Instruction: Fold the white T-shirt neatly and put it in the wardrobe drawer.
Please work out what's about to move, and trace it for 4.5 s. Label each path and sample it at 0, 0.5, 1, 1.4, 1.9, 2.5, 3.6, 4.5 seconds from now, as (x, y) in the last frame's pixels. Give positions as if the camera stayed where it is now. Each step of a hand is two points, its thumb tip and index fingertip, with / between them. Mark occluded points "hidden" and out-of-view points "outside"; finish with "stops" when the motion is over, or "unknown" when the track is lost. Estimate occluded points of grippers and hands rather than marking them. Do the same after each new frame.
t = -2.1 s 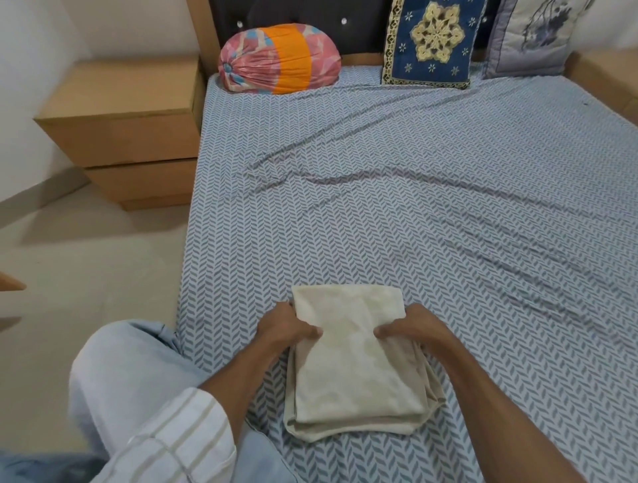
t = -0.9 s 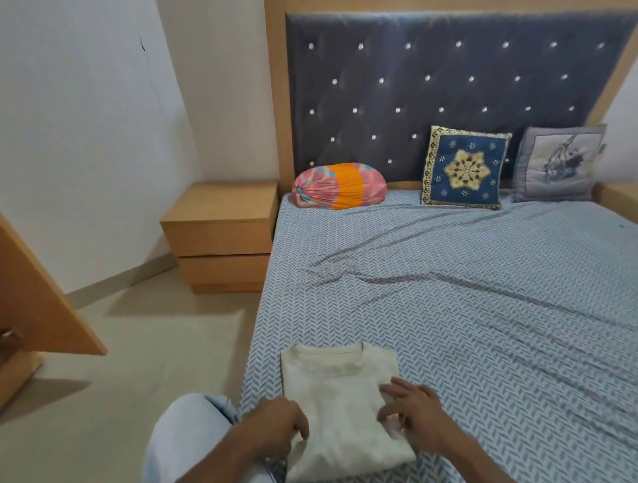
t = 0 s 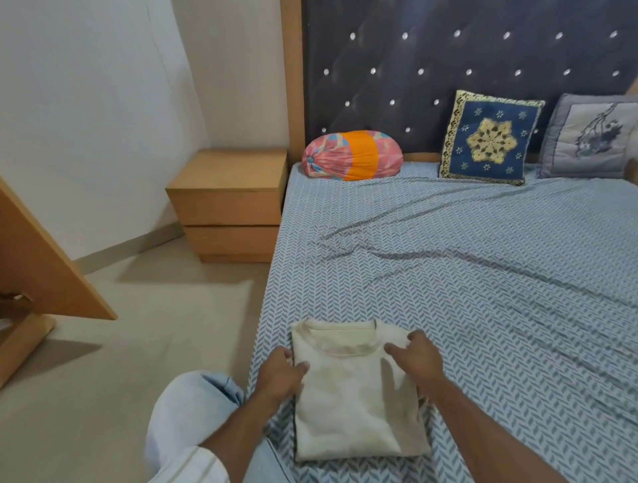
white T-shirt: (357, 390) (357, 388) (327, 364) (200, 297) (98, 304) outside outside outside
left hand: (307, 360)/(294, 356) (324, 366)/(310, 351) (287, 335)/(287, 319) (149, 290)/(143, 254) (59, 312)/(57, 290) outside outside outside
right hand: (384, 346)/(408, 342) (381, 362)/(390, 359) (357, 341)/(351, 327) (242, 267)/(238, 246) (135, 284)/(136, 265) outside outside outside

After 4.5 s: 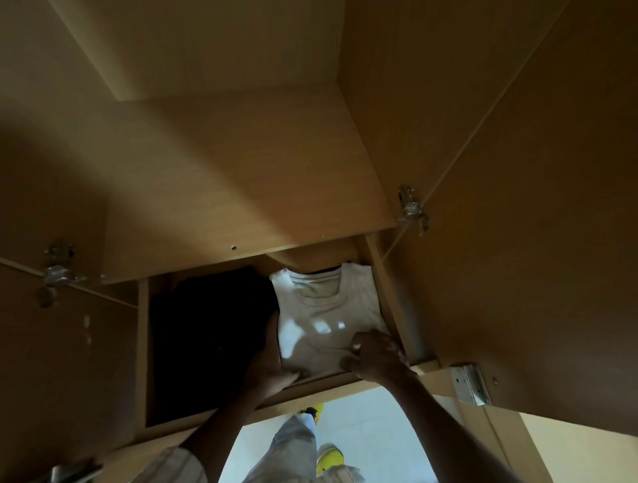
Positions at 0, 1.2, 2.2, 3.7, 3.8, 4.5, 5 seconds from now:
white T-shirt: (326, 321) (323, 315) (321, 313) (303, 274) (303, 274) (303, 274) hidden
stack of dark folded clothes: (209, 341) (205, 327) (213, 297) (213, 297) (213, 297) (213, 297) hidden
wooden wardrobe drawer: (274, 339) (274, 339) (274, 339) (272, 335) (272, 332) (262, 296) (265, 270)
left hand: (300, 372)/(275, 310) (225, 389)/(213, 400) unknown
right hand: (339, 361)/(352, 346) (217, 376)/(199, 340) (293, 359)/(307, 297) (326, 248)/(329, 237) (327, 241)/(332, 224) (323, 231)/(332, 229) (323, 236)/(331, 228)

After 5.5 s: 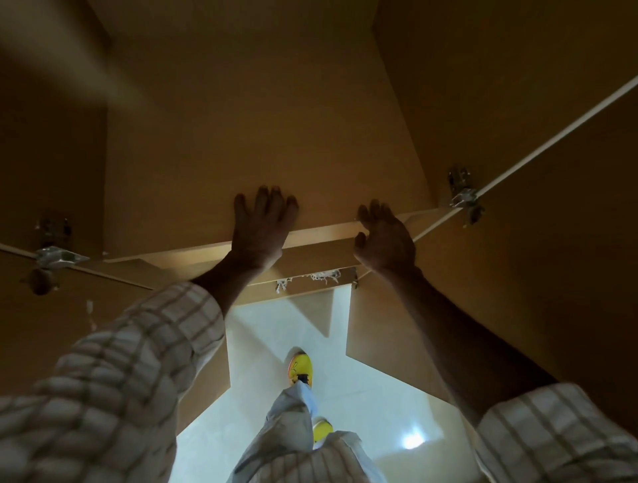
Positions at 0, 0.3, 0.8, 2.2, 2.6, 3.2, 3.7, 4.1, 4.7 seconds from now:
wooden wardrobe drawer: (284, 245) (286, 240) (248, 237) (248, 237) (248, 237) (248, 237) (248, 237) (248, 237) hidden
wooden wardrobe door with keyhole: (558, 264) (558, 264) (558, 264) (539, 31) (519, 9) (548, 39) (519, 127) stops
wooden wardrobe door with plain handle: (45, 334) (45, 334) (45, 334) (45, 334) (45, 334) (45, 334) (45, 334) outside (108, 42)
left hand: (258, 254)/(278, 210) (260, 254)/(281, 209) (369, 351)/(386, 304) (358, 218)/(343, 226) (317, 130)/(319, 131) (255, 171)/(245, 124) outside unknown
right hand: (360, 238)/(363, 212) (358, 248)/(363, 212) (412, 401)/(418, 360) (348, 274)/(346, 285) (322, 214)/(324, 220) (313, 280)/(329, 244) outside outside outside

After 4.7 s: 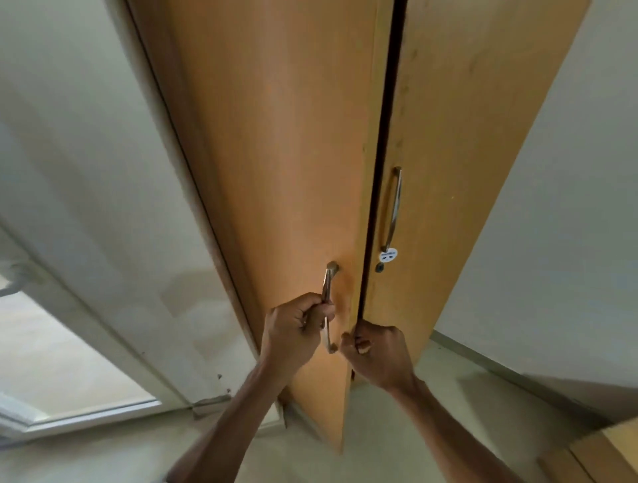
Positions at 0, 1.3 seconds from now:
wooden wardrobe door with plain handle: (289, 184) (270, 152)
left hand: (326, 300)/(331, 304) (373, 208)/(368, 219)
right hand: (345, 333)/(352, 345) (396, 217)/(393, 225)

